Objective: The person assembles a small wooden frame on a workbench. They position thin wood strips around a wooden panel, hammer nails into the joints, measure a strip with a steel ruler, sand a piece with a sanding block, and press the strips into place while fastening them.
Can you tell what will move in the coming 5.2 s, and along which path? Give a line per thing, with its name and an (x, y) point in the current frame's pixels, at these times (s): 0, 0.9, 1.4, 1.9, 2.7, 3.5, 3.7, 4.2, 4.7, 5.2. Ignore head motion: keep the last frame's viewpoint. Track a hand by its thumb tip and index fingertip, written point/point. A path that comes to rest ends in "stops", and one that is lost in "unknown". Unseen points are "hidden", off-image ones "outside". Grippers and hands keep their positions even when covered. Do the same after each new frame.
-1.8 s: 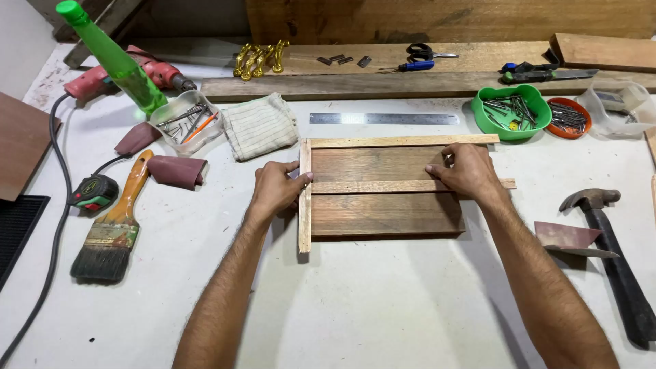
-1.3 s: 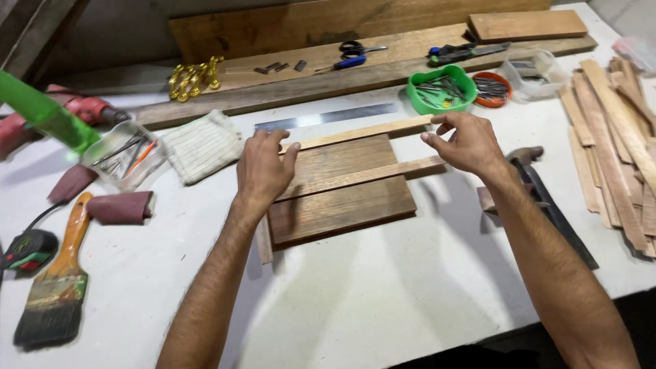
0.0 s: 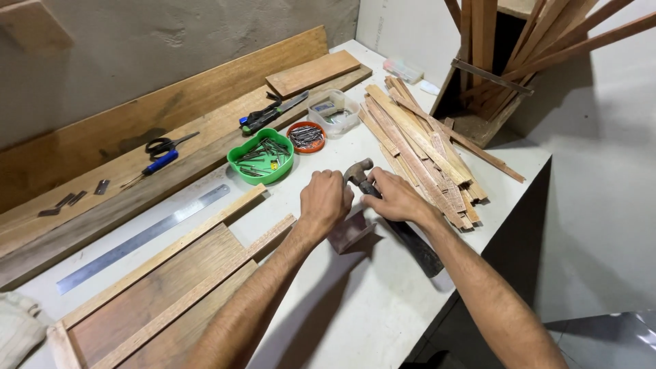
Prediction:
black-handled claw hammer: (398, 220) (154, 304) (127, 300) (97, 306) (129, 310) (241, 241) (307, 222) (398, 216) (385, 210) (385, 210)
maroon sandpaper with printed white back: (351, 230) (351, 230) (351, 230) (351, 230) (351, 230) (351, 230) (351, 230) (351, 230) (351, 230) (300, 184)
left hand: (348, 189)/(337, 187) (24, 300)/(26, 298) (75, 328)/(52, 312) (73, 326)/(55, 313) (80, 326)/(66, 314) (189, 264)/(170, 234) (272, 245)/(251, 204) (353, 212)/(352, 187) (354, 204)/(350, 190) (266, 173)/(269, 169)
right hand: (363, 200)/(372, 184) (91, 296)/(104, 277) (69, 300)/(83, 282) (36, 307)/(51, 290) (60, 321)/(79, 313) (221, 256)/(223, 235) (291, 230)/(290, 212) (373, 207)/(374, 195) (386, 248)/(364, 212) (318, 190)/(313, 180)

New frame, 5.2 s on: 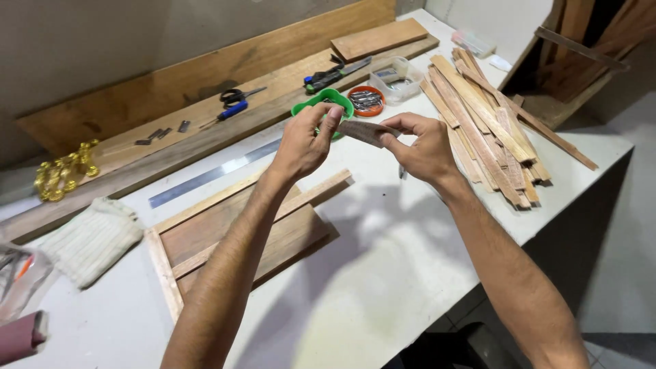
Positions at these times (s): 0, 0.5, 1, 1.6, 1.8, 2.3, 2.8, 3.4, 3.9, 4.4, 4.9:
maroon sandpaper with printed white back: (365, 131) (207, 160) (147, 247) (169, 249) (168, 247) (167, 249) (162, 243) (174, 257) (162, 240) (168, 252) (166, 244)
left hand: (340, 111)/(340, 111) (190, 170)/(173, 153) (124, 262)/(119, 255) (150, 276)/(150, 260) (147, 272)/(148, 258) (144, 271)/(147, 261) (147, 268)/(145, 246) (152, 279)/(156, 260) (145, 263)/(146, 245) (147, 276)/(148, 259) (148, 265)/(148, 249)
right hand: (382, 138)/(379, 127) (213, 174)/(215, 141) (156, 248)/(125, 249) (191, 256)/(160, 258) (189, 252)/(156, 254) (200, 252)/(156, 258) (198, 240)/(156, 249) (209, 259)/(159, 264) (194, 239)/(152, 245) (199, 254)/(159, 255) (192, 244)/(153, 246)

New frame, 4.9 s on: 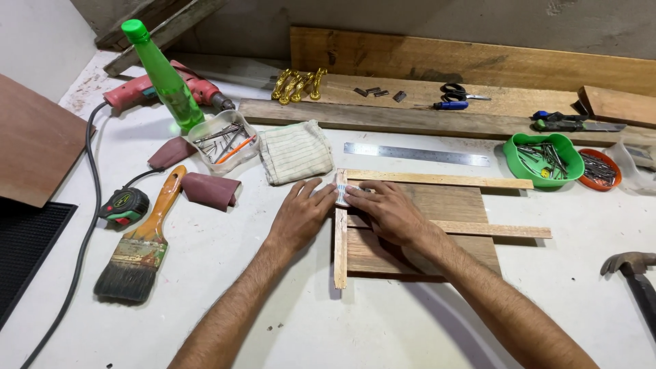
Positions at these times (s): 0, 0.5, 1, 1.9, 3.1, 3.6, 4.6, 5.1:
maroon sandpaper with printed white back: (341, 195) (344, 192) (364, 153) (393, 171) (339, 198) (336, 192) (337, 204) (335, 184)
left hand: (326, 205)/(334, 192) (327, 210)/(335, 191) (345, 133)/(349, 145) (377, 188)/(367, 185) (322, 208)/(334, 193) (323, 206)/(333, 193) (316, 224)/(329, 208) (322, 199)/(331, 186)
right hand: (371, 213)/(345, 195) (368, 208)/(348, 194) (386, 138)/(376, 145) (418, 181)/(416, 174) (357, 216)/(341, 199) (361, 215)/(340, 198) (360, 225)/(344, 210) (365, 209)/(343, 189)

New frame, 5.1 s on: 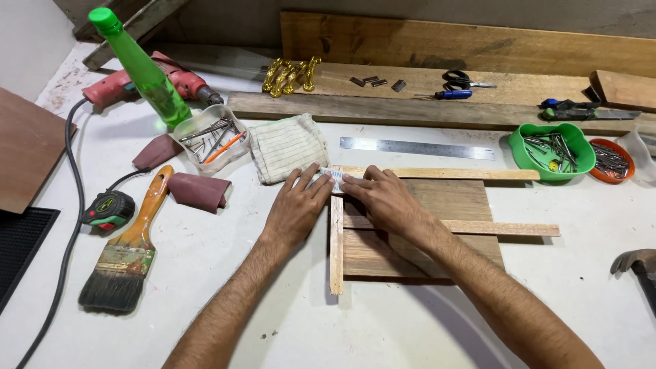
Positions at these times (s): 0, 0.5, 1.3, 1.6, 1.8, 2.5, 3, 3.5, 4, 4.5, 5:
maroon sandpaper with printed white back: (334, 179) (337, 199) (329, 188) (260, 207) (232, 213) (225, 227) stops
left hand: (320, 196)/(329, 182) (320, 218)/(329, 203) (309, 191)/(310, 182) (242, 213)/(237, 208) (213, 225)/(208, 207) (276, 207)/(265, 189) (423, 202)/(416, 182) (438, 185)/(437, 172) (435, 182)/(437, 172) (438, 184)/(439, 168) (459, 186)/(456, 169)
right hand: (365, 205)/(342, 185) (363, 230)/(345, 206) (348, 193)/(329, 183) (263, 193)/(257, 171) (236, 200)/(238, 183) (304, 189)/(305, 174) (478, 199)/(475, 186) (495, 247)/(482, 219) (490, 238)/(482, 221) (491, 243)/(483, 215) (533, 233)/(536, 210)

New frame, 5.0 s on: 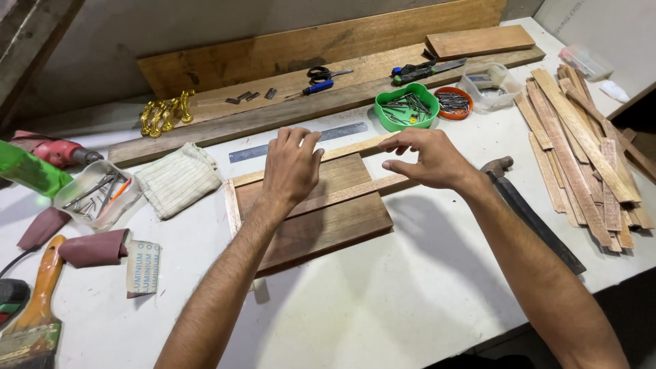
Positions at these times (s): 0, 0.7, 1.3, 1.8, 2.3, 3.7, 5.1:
short pale wood strip: (611, 184) (611, 184) (611, 184) (611, 184) (594, 179) (402, 111) (358, 184)
left hand: (323, 152)/(317, 138) (502, 139)/(498, 130) (556, 161)/(557, 147) (550, 179)/(575, 148) (554, 183)/(578, 167) (397, 120)/(388, 98) (329, 150)/(325, 140)
right hand: (384, 167)/(382, 148) (557, 166)/(561, 149) (614, 174)/(623, 162) (584, 193)/(592, 172) (592, 193)/(609, 187) (412, 127)/(406, 120) (350, 165)/(360, 151)

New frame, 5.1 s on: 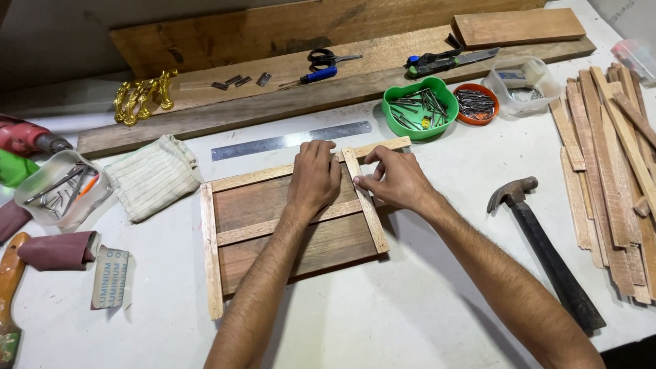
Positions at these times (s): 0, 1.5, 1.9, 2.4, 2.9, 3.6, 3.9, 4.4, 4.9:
short pale wood strip: (366, 201) (366, 204) (363, 203) (364, 205) (357, 220) stops
small metal nail: hidden hidden hidden hidden hidden hidden hidden (499, 91) (558, 110)
left hand: (335, 160)/(332, 146) (343, 159)/(339, 150) (347, 162)/(337, 150) (343, 160)/(335, 145) (454, 122)/(450, 110) (469, 94)/(465, 90) (463, 94)/(463, 88) (468, 89)/(472, 81) (552, 110)/(555, 103)
right hand: (359, 181)/(372, 164) (350, 190)/(356, 168) (348, 190)/(354, 169) (349, 189)/(356, 164) (483, 156)/(491, 126) (475, 119)/(495, 122) (468, 118)/(487, 116) (495, 90)/(494, 96) (574, 117)/(569, 90)

